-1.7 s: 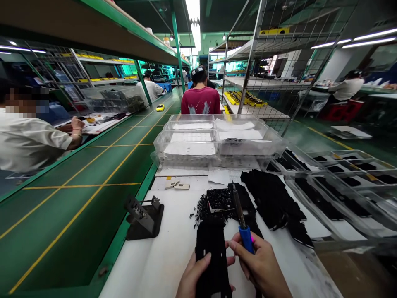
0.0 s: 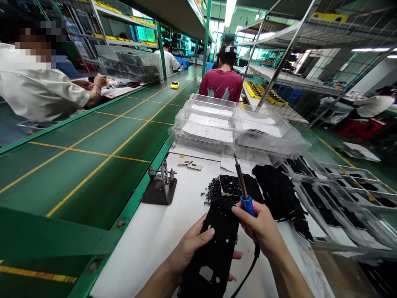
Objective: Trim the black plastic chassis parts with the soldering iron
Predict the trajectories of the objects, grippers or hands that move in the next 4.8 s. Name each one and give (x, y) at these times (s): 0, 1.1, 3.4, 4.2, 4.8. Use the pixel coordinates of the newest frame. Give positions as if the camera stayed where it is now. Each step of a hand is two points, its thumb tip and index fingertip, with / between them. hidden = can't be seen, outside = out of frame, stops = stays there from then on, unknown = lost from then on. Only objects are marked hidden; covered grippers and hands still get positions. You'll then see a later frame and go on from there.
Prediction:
blue-handled soldering iron: (247, 204) (289, 206) hidden (235, 178) (238, 204)
black plastic chassis: (212, 251) (211, 211) (209, 243) (190, 250) (210, 246)
left hand: (216, 226)/(224, 213) (215, 217)/(218, 205) (218, 237)/(220, 231) (197, 230)/(199, 213) (217, 233)/(216, 208)
right hand: (232, 205)/(239, 215) (275, 207)/(270, 213) unknown

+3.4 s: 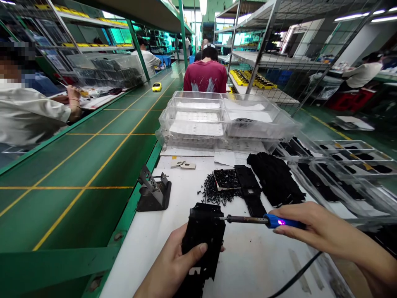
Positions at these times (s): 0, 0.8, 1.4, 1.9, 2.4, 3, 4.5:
blue-handled soldering iron: hidden (229, 172) (230, 200) (233, 199) (231, 210) (229, 210) (222, 206)
black plastic chassis: (202, 247) (187, 254) (208, 246) (216, 251) (220, 259) (219, 265) (215, 268)
left hand: (210, 239)/(214, 231) (190, 234)/(195, 214) (214, 233)/(210, 206) (220, 239)/(218, 207) (223, 247)/(219, 210) (225, 250)/(219, 212) (217, 224)/(217, 222)

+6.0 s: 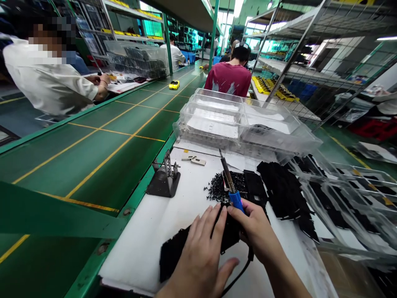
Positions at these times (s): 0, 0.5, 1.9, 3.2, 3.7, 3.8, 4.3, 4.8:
blue-handled soldering iron: (235, 199) (262, 219) (263, 229) (239, 215) (248, 210) (249, 211) (250, 215) (249, 222)
black plastic chassis: (197, 243) (191, 238) (198, 244) (202, 226) (225, 238) (226, 239) (231, 235) (229, 238)
beige plastic panel: (198, 161) (198, 161) (198, 161) (221, 201) (236, 204) stops
left hand: (231, 259)/(228, 212) (193, 218)/(200, 214) (199, 224)/(208, 227) (203, 216)/(202, 202) (213, 209)/(228, 213) (214, 210)/(228, 214) (226, 211)/(237, 217) (220, 212)/(232, 214)
right hand: (225, 205)/(233, 215) (257, 227)/(263, 233) (264, 236)/(267, 242) (223, 208)/(227, 213) (237, 210)/(239, 222) (237, 210)/(239, 221) (237, 211)/(241, 223) (237, 216)/(241, 231)

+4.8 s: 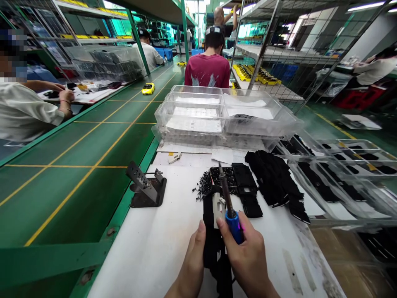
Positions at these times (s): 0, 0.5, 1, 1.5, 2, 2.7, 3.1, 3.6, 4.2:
blue-handled soldering iron: (233, 223) (234, 224) (239, 225) (230, 231) (229, 237) (217, 240) (215, 231) (231, 225) (235, 233)
black plastic chassis: (215, 244) (216, 247) (216, 252) (203, 260) (206, 265) (201, 262) (199, 251) (207, 243) (206, 251)
beige plastic panel: (218, 209) (217, 214) (211, 224) (207, 228) (211, 232) (194, 225) (192, 221) hidden hidden
left hand: (202, 220)/(219, 216) (212, 234)/(209, 203) (206, 228)/(216, 211) (186, 221)/(216, 211) (192, 221)/(226, 218) (188, 218)/(221, 217) (190, 216)/(208, 211) (207, 219)/(209, 212) (202, 213)/(210, 208)
right hand: (220, 220)/(227, 235) (221, 225)/(217, 221) (218, 230)/(221, 222) (211, 232)/(216, 228) (215, 239)/(223, 253) (209, 234)/(209, 241) (206, 233)/(207, 236) (220, 225)/(224, 229) (212, 231)/(220, 231)

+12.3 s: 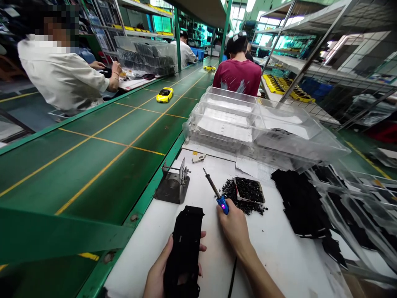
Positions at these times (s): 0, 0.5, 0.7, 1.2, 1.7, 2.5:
blue-handled soldering iron: (222, 204) (266, 221) (265, 231) (267, 236) (264, 238) (257, 239)
black plastic chassis: (185, 252) (220, 259) (233, 262) (242, 271) (241, 279) (238, 275)
left hand: (178, 234)/(200, 231) (211, 225)/(220, 218) (228, 229)/(236, 220) (243, 242)/(235, 226) (242, 249)/(232, 229) (239, 249)/(231, 230)
right hand: (221, 208)/(219, 208) (245, 215)/(243, 221) (252, 223)/(249, 227) (257, 231)/(257, 240) (255, 235)/(257, 249) (252, 236)/(252, 245)

